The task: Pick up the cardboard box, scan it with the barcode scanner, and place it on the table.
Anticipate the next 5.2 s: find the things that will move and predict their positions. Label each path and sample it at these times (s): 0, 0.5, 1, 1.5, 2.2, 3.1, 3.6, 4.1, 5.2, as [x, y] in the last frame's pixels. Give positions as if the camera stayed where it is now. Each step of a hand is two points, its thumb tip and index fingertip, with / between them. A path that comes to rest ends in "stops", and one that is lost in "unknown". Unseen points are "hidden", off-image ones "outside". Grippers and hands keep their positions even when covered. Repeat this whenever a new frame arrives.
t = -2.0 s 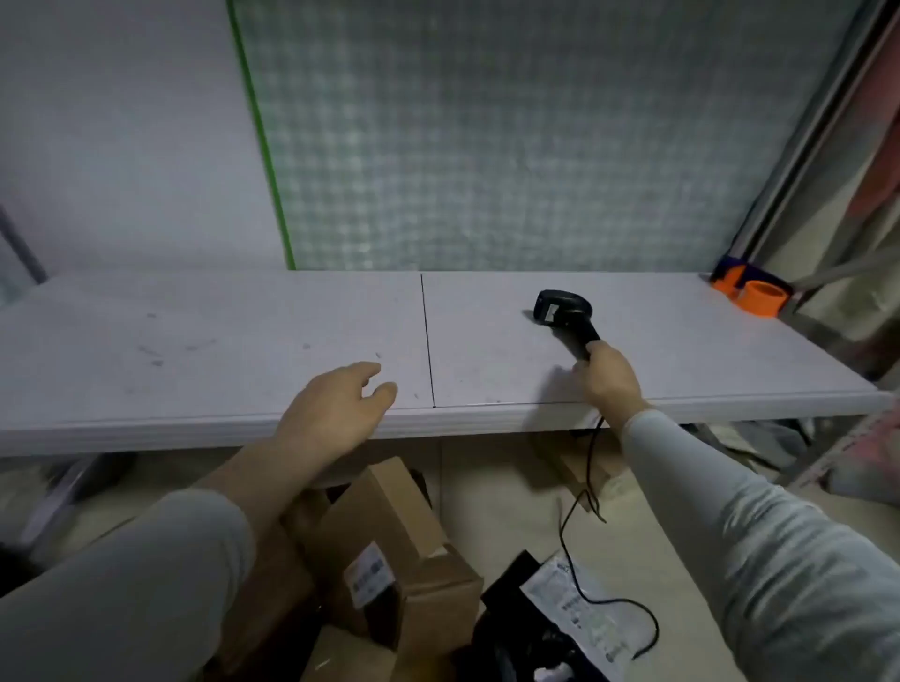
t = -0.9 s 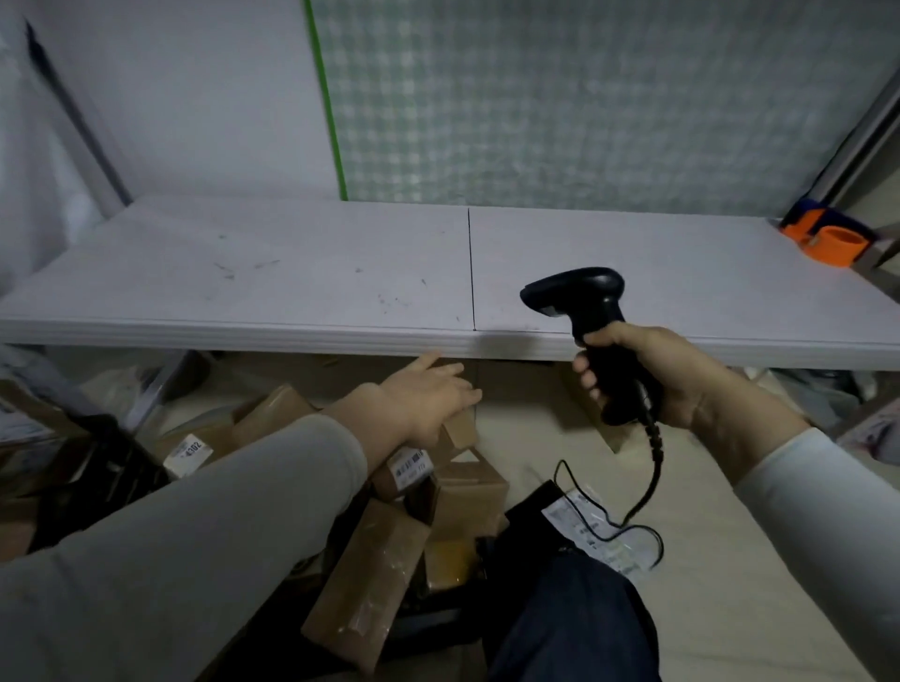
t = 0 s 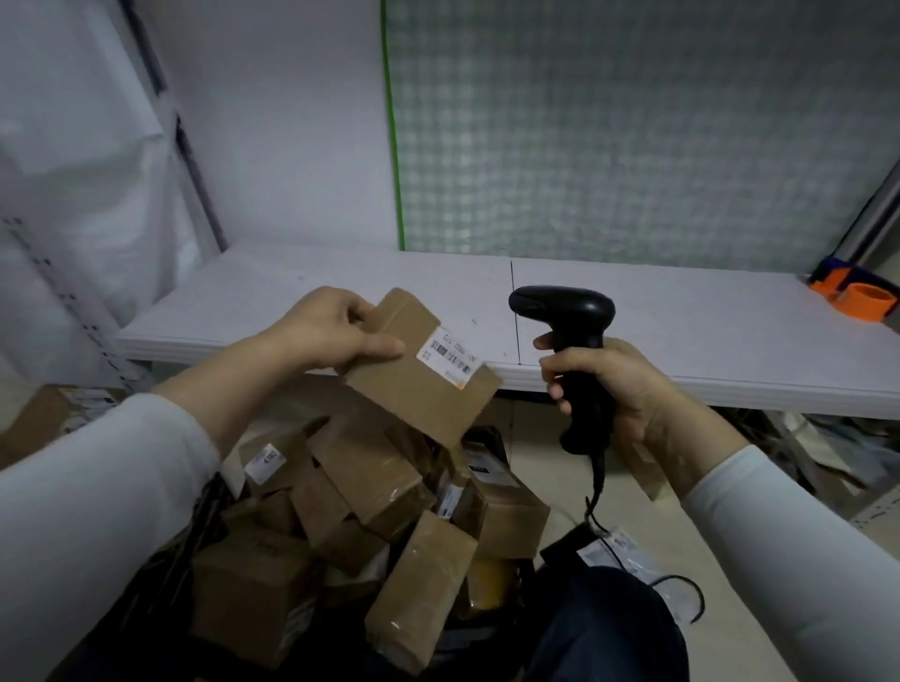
black barcode scanner: [579, 354] [420, 331] [455, 313] [426, 378] [404, 374] [316, 302] [314, 296] [330, 294] [415, 358]
flat cardboard box with small barcode label: [420, 368] [372, 455] [357, 370] [284, 353] [255, 339] [207, 315] [209, 298] [237, 276] [234, 276]
left hand: [407, 348]/[386, 328] [340, 392]/[338, 349] [317, 438]/[327, 419] [239, 353]/[208, 338] [212, 345]/[193, 351] [179, 325]/[171, 339] [220, 336]/[220, 318] [245, 295]/[240, 300] [396, 428]/[306, 442]
right hand: [539, 368]/[532, 351] [368, 385]/[385, 341] [399, 314]/[422, 296] [389, 405]/[397, 385] [352, 410]/[370, 376] [285, 314]/[291, 307] [286, 307]/[291, 300] [304, 303]/[308, 298] [384, 369]/[389, 366]

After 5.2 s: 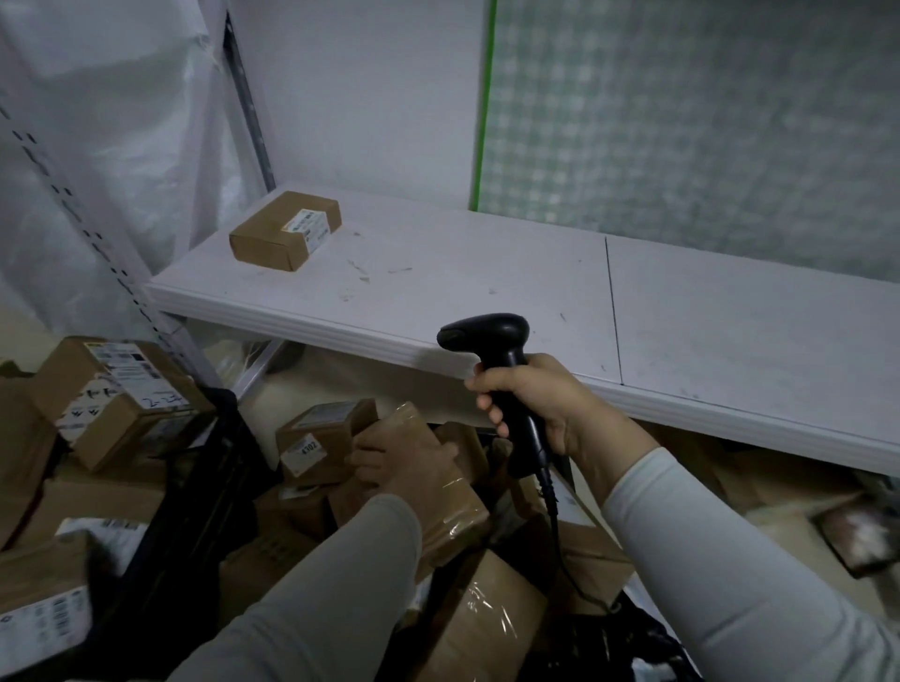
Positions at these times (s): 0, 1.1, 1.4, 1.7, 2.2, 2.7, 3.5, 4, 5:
black barcode scanner: [506, 380] [486, 404] [489, 407] [472, 420] [456, 453] [460, 452] [481, 338] [410, 217] [376, 228]
flat cardboard box with small barcode label: [285, 231] [285, 231] [285, 231] [285, 231] [285, 231] [285, 231] [285, 231] [284, 224] [282, 212]
taped cardboard box with yellowish label: [422, 485] [395, 440] [347, 410] [276, 401] [254, 422] [226, 439] [241, 361] [259, 217] [323, 238]
left hand: [458, 444]/[350, 444] [371, 474]/[369, 403] [327, 426]/[342, 371] [283, 348]/[258, 337] [252, 369]/[245, 353] [234, 375]/[239, 345] [200, 289]/[197, 306] [208, 187]/[219, 217] [291, 236]/[254, 212]
right hand: [465, 388]/[470, 385] [437, 436]/[453, 406] [435, 428]/[448, 402] [437, 475]/[431, 432] [440, 515]/[425, 480] [450, 512]/[444, 488] [421, 398]/[421, 365] [370, 230]/[376, 236] [337, 234]/[343, 225]

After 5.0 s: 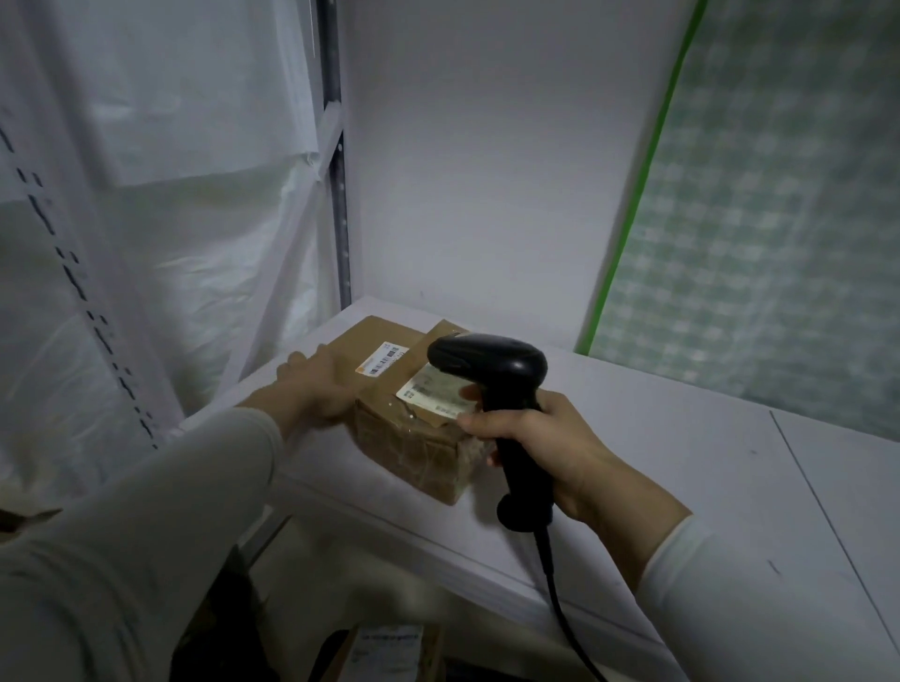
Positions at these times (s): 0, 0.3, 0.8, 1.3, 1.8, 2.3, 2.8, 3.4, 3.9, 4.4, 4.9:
black barcode scanner: [512, 415] [484, 422] [471, 359] [418, 356] [489, 373] [490, 378] [575, 576] outside outside outside outside
flat cardboard box with small barcode label: [366, 354] [352, 356] [329, 386] [335, 395] [385, 349] [405, 323] [381, 333] stops
taped cardboard box with yellowish label: [426, 415] [420, 394] [411, 292] [338, 317] [360, 298] [376, 276] stops
small cardboard box with 4302 sticker: [387, 657] [387, 657] [387, 657] [387, 657] [387, 657] [387, 657] [387, 657] [382, 667] [389, 637] [407, 646] [473, 625]
left hand: [370, 384]/[328, 345] [343, 328]/[340, 345] [354, 296]/[362, 295] [317, 293]/[305, 329] [363, 289]/[351, 318] [380, 252]/[383, 285] [435, 462]/[394, 416] outside outside/[260, 671] outside outside
right hand: [455, 422]/[459, 400] [428, 425]/[446, 401] [414, 366]/[427, 348] [362, 358]/[375, 342] [441, 364]/[444, 357] [441, 354]/[444, 369] [495, 556]/[514, 572] outside outside outside outside

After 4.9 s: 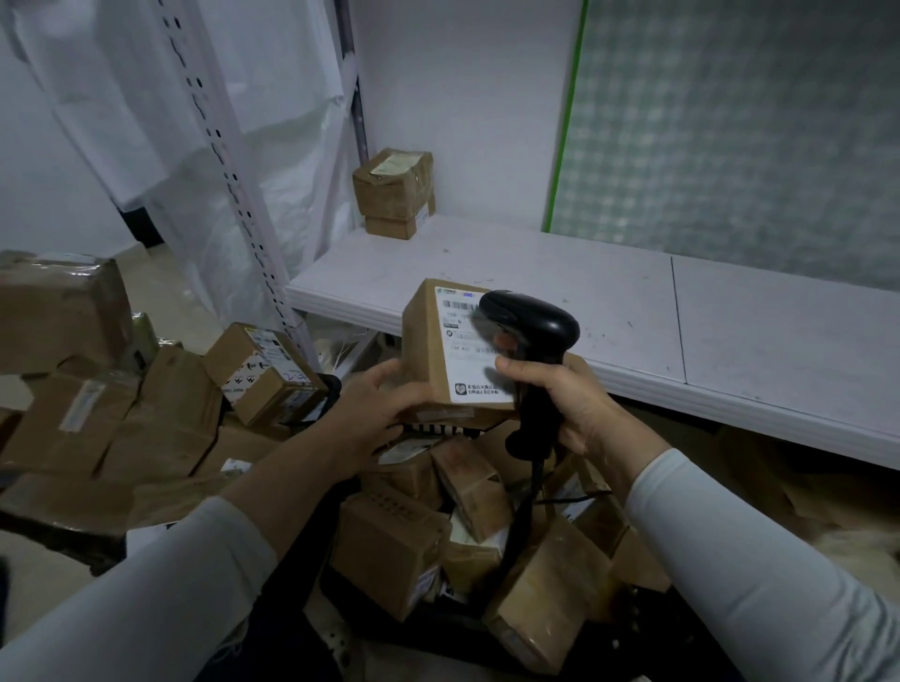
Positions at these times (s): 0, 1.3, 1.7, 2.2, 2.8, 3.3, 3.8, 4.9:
black barcode scanner: [537, 361] [576, 317] [579, 302] [547, 288] [528, 253] [517, 244] [516, 242] [555, 352]
small cardboard box with 4302 sticker: [461, 352] [431, 286] [433, 283] [427, 281] [443, 250] [446, 236] [454, 211] [448, 216]
left hand: [443, 386]/[428, 365] [440, 351]/[407, 318] [444, 342]/[412, 312] [428, 330]/[415, 314] [427, 248]/[426, 264] [446, 268]/[448, 256] [442, 231]/[450, 204] [472, 446]/[442, 431]
right hand: [491, 369]/[489, 352] [517, 315]/[531, 331] [521, 298]/[538, 318] [498, 282]/[507, 296] [497, 243]/[501, 251] [490, 235]/[493, 242] [491, 233]/[493, 241] [519, 352]/[525, 360]

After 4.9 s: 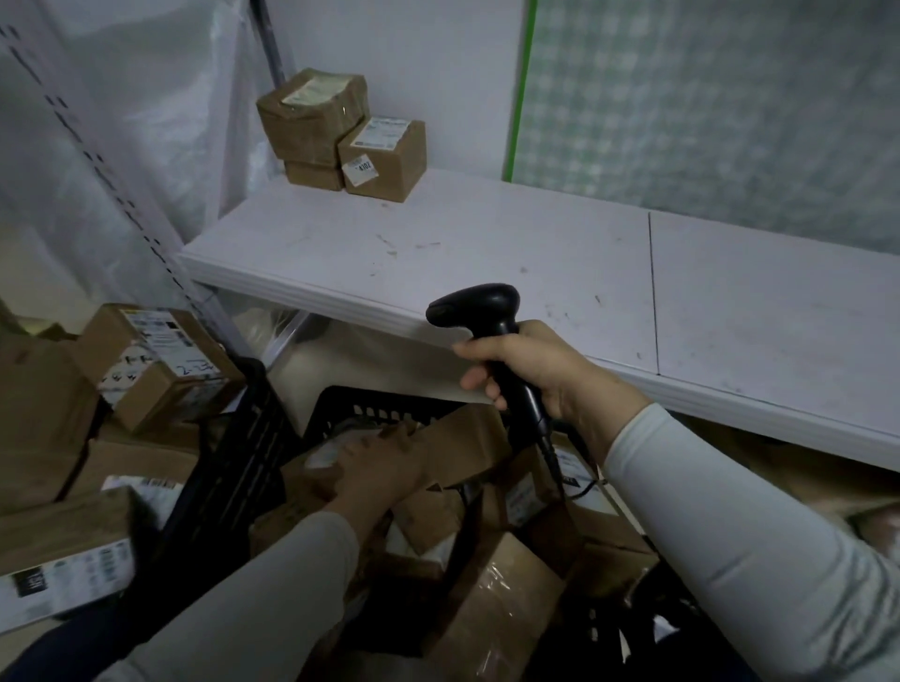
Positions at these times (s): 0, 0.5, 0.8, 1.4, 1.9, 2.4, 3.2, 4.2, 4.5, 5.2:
black barcode scanner: [499, 349] [441, 396] [430, 407] [418, 423] [452, 405] [444, 399] [476, 372] [487, 241] [481, 231] [476, 197]
cardboard box with 55-3-4316 sticker: hidden [327, 576] [317, 569] [291, 500] [329, 451] [324, 464] [250, 320] [368, 240] [388, 221] [342, 175]
left hand: [411, 448]/[378, 429] [376, 518]/[258, 507] [365, 540]/[267, 490] [263, 515]/[269, 445] [287, 519]/[311, 404] [291, 408]/[308, 438] [224, 341]/[251, 341] [338, 282]/[346, 268] [346, 225]/[373, 219] [336, 143]/[304, 185]
right hand: [453, 351]/[463, 358] [390, 405]/[406, 412] [375, 416]/[393, 429] [367, 444]/[377, 452] [394, 404]/[409, 403] [383, 403]/[398, 394] [422, 314]/[444, 366] [427, 235]/[441, 225] [422, 233]/[437, 217] [434, 205]/[438, 179]

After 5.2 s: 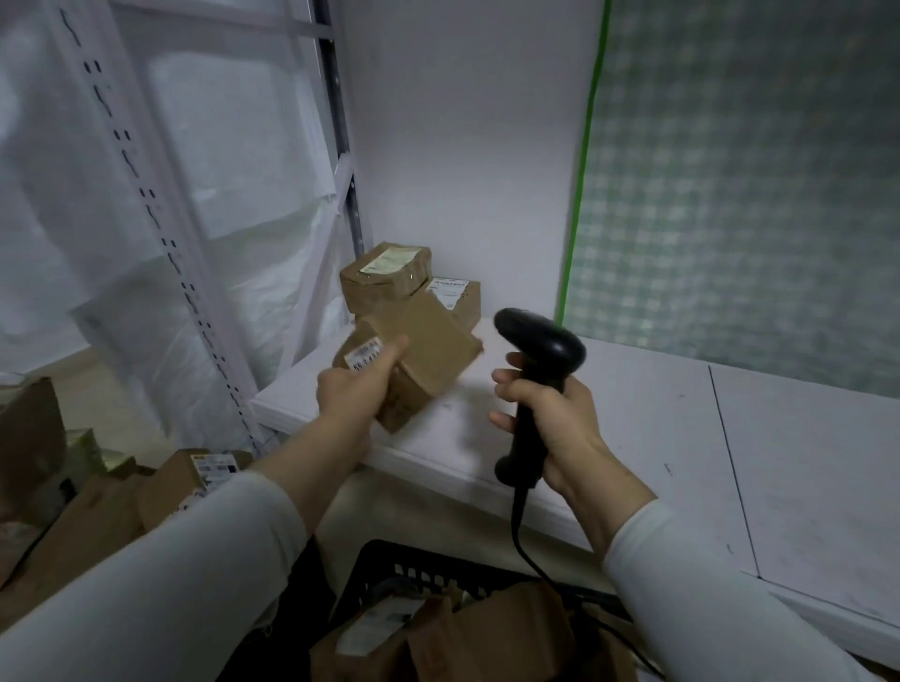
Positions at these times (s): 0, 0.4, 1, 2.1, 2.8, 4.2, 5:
black barcode scanner: [537, 384] [548, 381] [536, 386] [657, 617] outside [763, 636] [674, 567]
cardboard box with 55-3-4316 sticker: [409, 356] [427, 276] [444, 282] stops
long cardboard box with black-and-white label: outside outside outside outside outside outside [555, 490]
left hand: [407, 334]/[373, 360] [428, 257]/[422, 280] [462, 304]/[447, 262] outside outside outside [551, 597]/[586, 548]
right hand: [495, 390]/[500, 365] [511, 379]/[516, 362] [503, 383]/[507, 368] [598, 620]/[607, 604] outside/[729, 664] [682, 630]/[695, 605] [606, 554]/[622, 538]

